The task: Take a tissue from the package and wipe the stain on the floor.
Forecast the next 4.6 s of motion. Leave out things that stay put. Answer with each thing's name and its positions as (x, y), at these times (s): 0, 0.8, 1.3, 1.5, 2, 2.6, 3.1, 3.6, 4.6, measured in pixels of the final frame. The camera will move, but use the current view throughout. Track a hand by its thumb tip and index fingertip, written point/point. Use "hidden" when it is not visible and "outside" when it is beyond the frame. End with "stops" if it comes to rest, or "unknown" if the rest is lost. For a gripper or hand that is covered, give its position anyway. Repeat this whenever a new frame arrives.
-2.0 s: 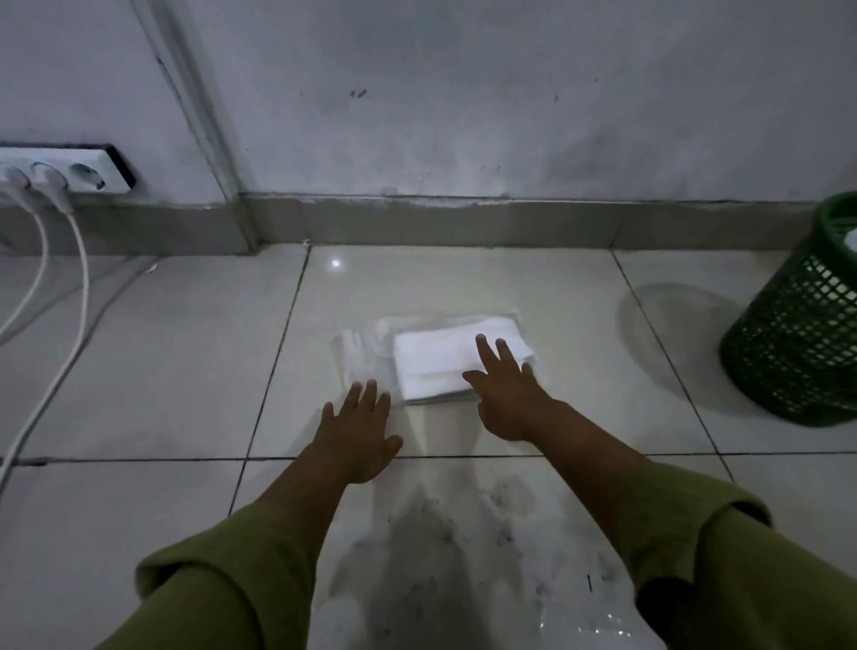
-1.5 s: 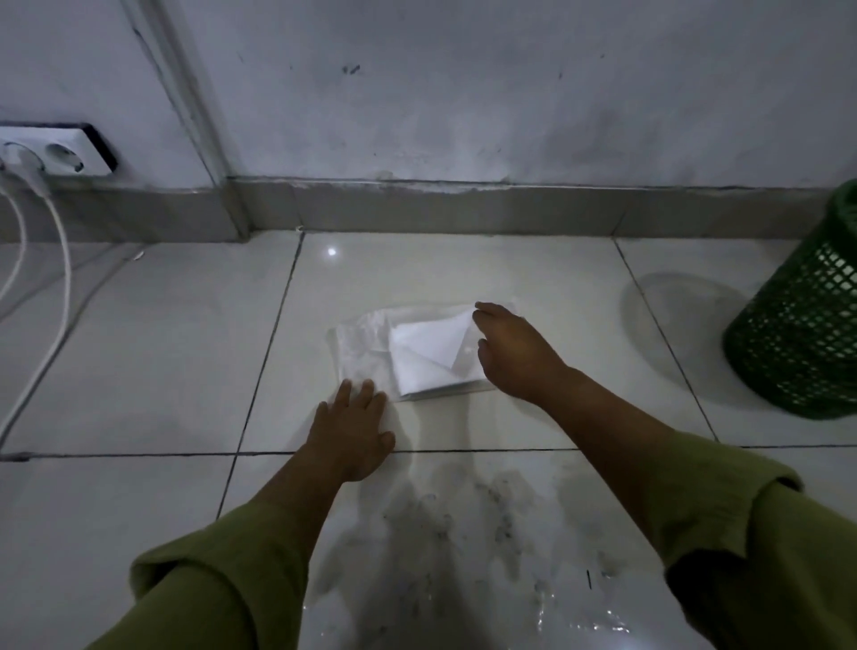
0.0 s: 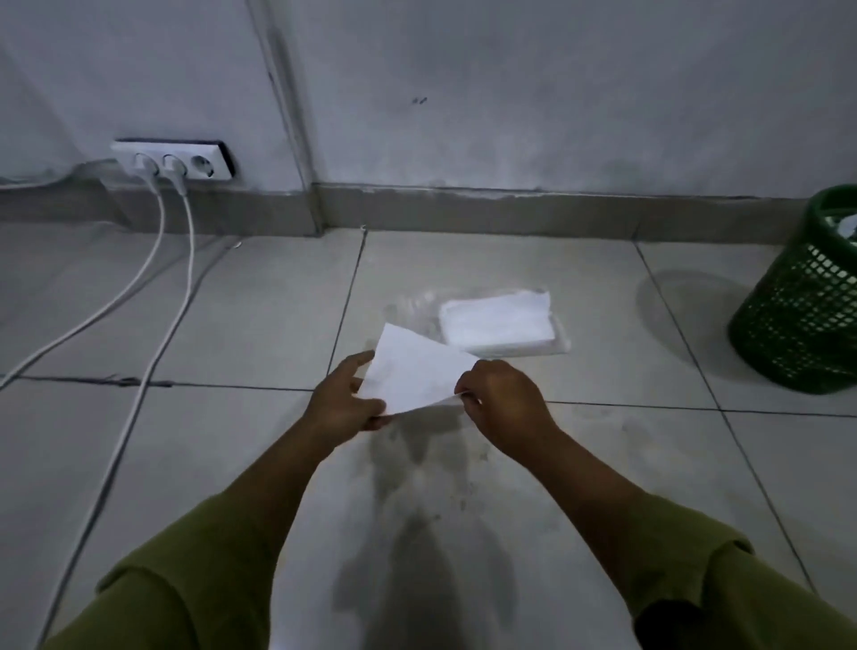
white tissue sheet: (412, 371) (405, 447) (405, 445) (407, 447) (413, 448) (412, 456) stops
white tissue sheet: hidden hidden hidden hidden hidden (497, 314) (503, 309) (488, 283) (428, 384)
left hand: (383, 411)/(377, 357) (359, 446)/(341, 415) (387, 474)/(371, 429) (386, 464)/(367, 414) (401, 439)/(383, 399) (463, 353)/(463, 333) (459, 305)/(457, 296) (450, 243)/(453, 245) (382, 350)/(385, 350)
right hand: (468, 393)/(459, 393) (417, 457)/(426, 433) (415, 465)/(432, 446) (416, 444)/(435, 412) (439, 409)/(451, 384) (535, 373)/(545, 353) (534, 376)/(543, 357) (533, 370)/(544, 363) (429, 378)/(435, 365)

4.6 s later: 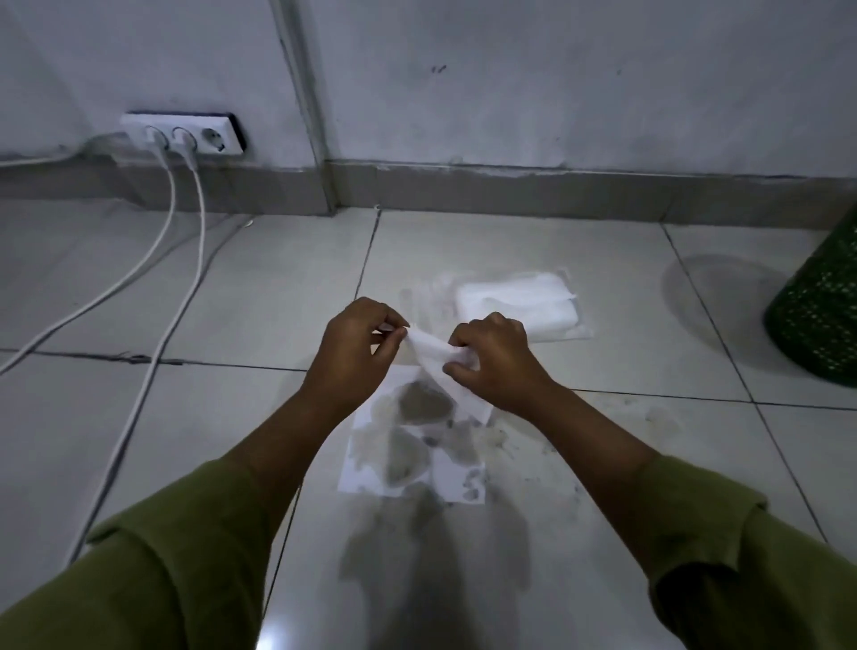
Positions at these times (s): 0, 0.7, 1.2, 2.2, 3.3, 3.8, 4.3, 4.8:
white tissue sheet: (412, 440) (412, 440) (412, 440) (412, 440) (423, 374) hidden hidden hidden
white tissue sheet: (445, 365) (396, 458) (399, 458) (399, 456) (409, 455) (419, 452) (428, 439) (413, 464)
left hand: (397, 328)/(399, 328) (342, 478)/(332, 486) (385, 491)/(360, 429) (392, 468)/(367, 417) (421, 440)/(400, 397) (446, 477)/(430, 426) (462, 439)/(459, 396) (435, 500)/(434, 467)
right hand: (445, 359)/(452, 346) (405, 520)/(428, 528) (408, 463)/(434, 438) (411, 455)/(429, 419) (499, 396)/(516, 365) (505, 397)/(518, 365) (511, 397)/(519, 368) (488, 429)/(493, 392)

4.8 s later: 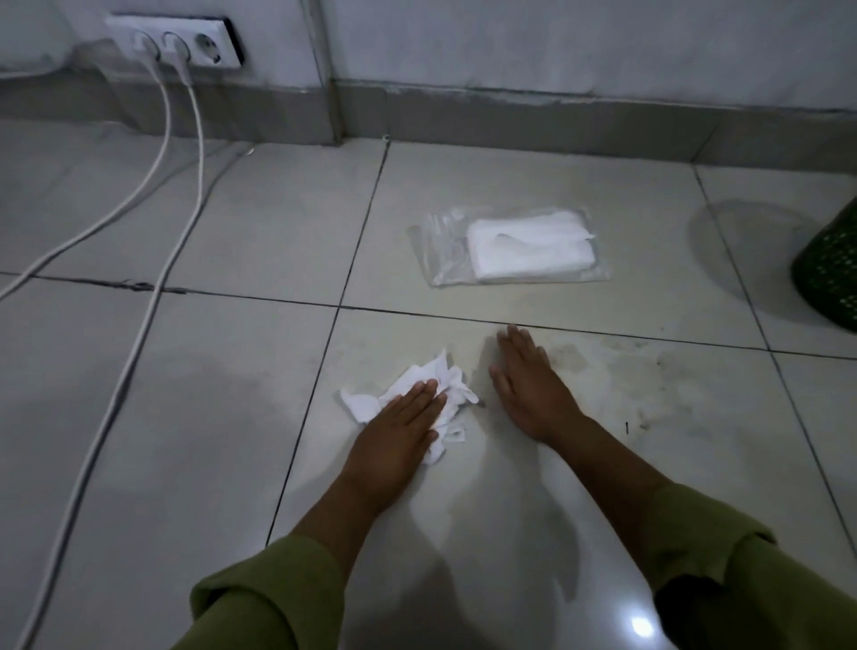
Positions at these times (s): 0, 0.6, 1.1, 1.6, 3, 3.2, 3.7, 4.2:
white tissue sheet: (418, 395) (389, 405) (348, 386) (417, 430) (512, 366) (499, 404) (514, 429) (529, 378)
left hand: (439, 430)/(438, 401) (331, 407)/(324, 372) (309, 402)/(304, 367) (351, 427)/(339, 388) (435, 396)/(419, 354) (438, 397)/(422, 353) (454, 408)/(440, 364) (468, 408)/(446, 362)
right hand: (495, 365)/(502, 329) (408, 432)/(393, 420) (320, 437)/(324, 394) (414, 481)/(411, 430) (476, 406)/(501, 360) (473, 453)/(490, 404) (512, 478)/(511, 424) (519, 412)/(521, 366)

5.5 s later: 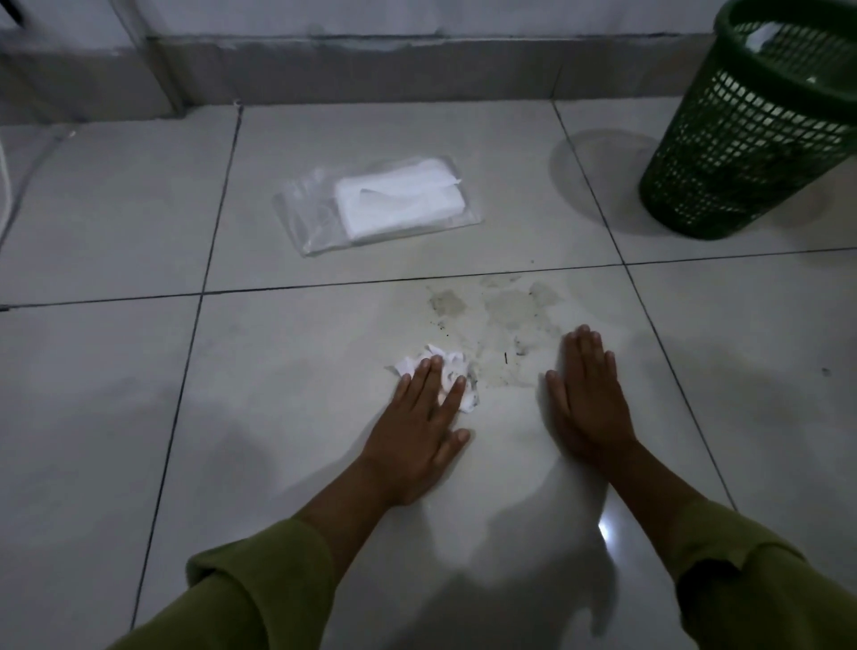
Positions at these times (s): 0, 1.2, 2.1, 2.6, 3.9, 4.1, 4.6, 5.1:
white tissue sheet: (438, 375) (453, 347) (435, 339) (422, 296) (524, 250) (541, 265) (542, 302) (547, 303)
left hand: (469, 425)/(460, 371) (458, 370)/(460, 346) (422, 330)/(410, 309) (457, 323)/(420, 288) (546, 284)/(533, 253) (555, 302)/(550, 270) (544, 335)/(540, 303) (444, 351)/(430, 314)
right hand: (552, 373)/(574, 334) (546, 339)/(565, 311) (553, 332)/(561, 326) (554, 322)/(571, 290) (577, 325)/(594, 291) (577, 325)/(593, 290) (580, 319)/(586, 290) (547, 333)/(537, 307)

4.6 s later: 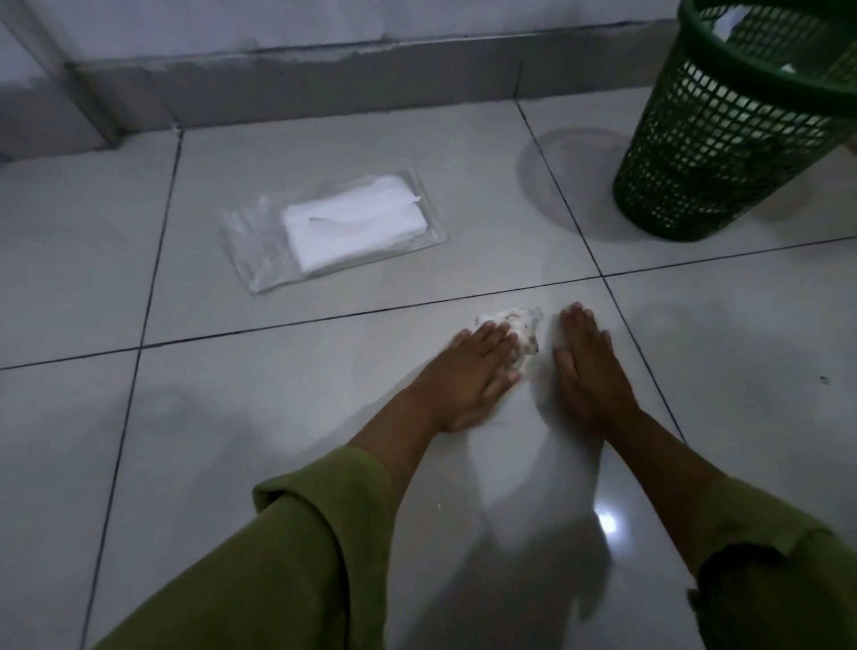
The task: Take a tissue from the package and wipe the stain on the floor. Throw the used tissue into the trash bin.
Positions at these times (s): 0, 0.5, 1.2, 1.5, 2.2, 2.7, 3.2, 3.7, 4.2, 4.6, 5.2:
white tissue sheet: (513, 331) (520, 329) (487, 347) (468, 357) (510, 376) (495, 369) (499, 384) (604, 249) (798, 36) (766, 36) (790, 46)
left hand: (517, 370)/(511, 330) (406, 397)/(392, 353) (364, 427)/(349, 372) (365, 426)/(349, 371) (389, 429)/(369, 374) (382, 428)/(373, 375) (390, 412)/(375, 373) (517, 308)/(499, 279) (659, 161)/(641, 115) (654, 137)/(632, 97) (500, 201)/(490, 157)
right hand: (556, 344)/(562, 309) (520, 365)/(510, 332) (486, 401)/(487, 383) (466, 388)/(454, 347) (530, 358)/(519, 367) (506, 404)/(500, 369) (515, 396)/(504, 398) (602, 251)/(599, 250) (796, 20)/(791, 7) (776, 44)/(762, 26) (578, 128)/(563, 97)

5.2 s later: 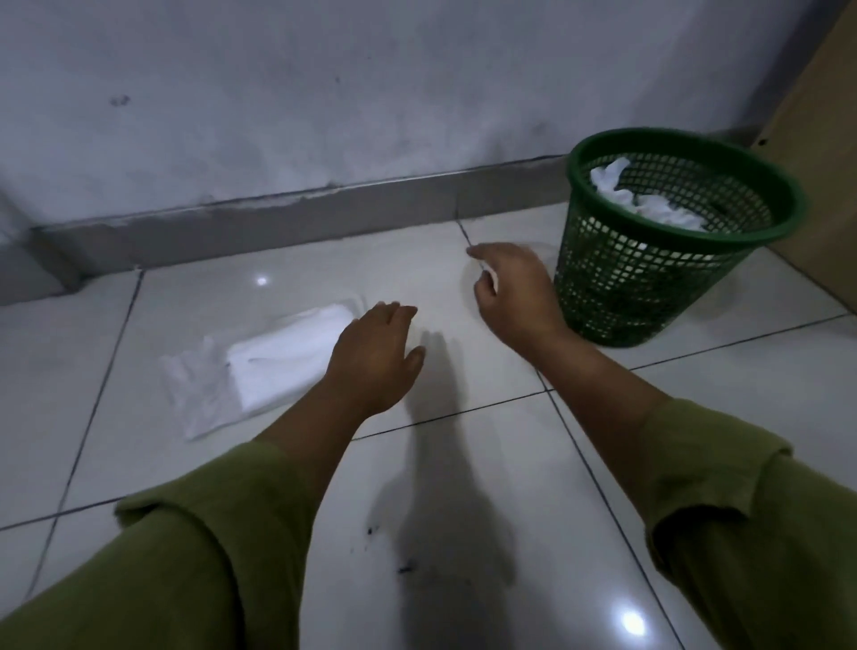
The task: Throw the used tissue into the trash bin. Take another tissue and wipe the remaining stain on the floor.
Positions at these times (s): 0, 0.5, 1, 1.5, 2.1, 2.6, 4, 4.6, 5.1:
white tissue sheet: hidden (306, 342) (304, 345) (294, 328) (305, 343) (331, 396) (379, 528) (381, 535) (393, 532)
left hand: (422, 344)/(412, 302) (303, 397)/(298, 352) (269, 359)/(268, 354) (258, 302)/(262, 307) (263, 322)/(269, 327) (299, 412)/(303, 418) (382, 586)/(366, 517) (385, 592)/(369, 522) (364, 546)/(358, 497)
right hand: (488, 274)/(473, 247) (390, 393)/(372, 363) (393, 398)/(374, 367) (392, 395)/(372, 367) (350, 356)/(375, 289) (385, 386)/(380, 385) (389, 584)/(399, 495) (392, 599)/(395, 513) (473, 503)/(476, 459)

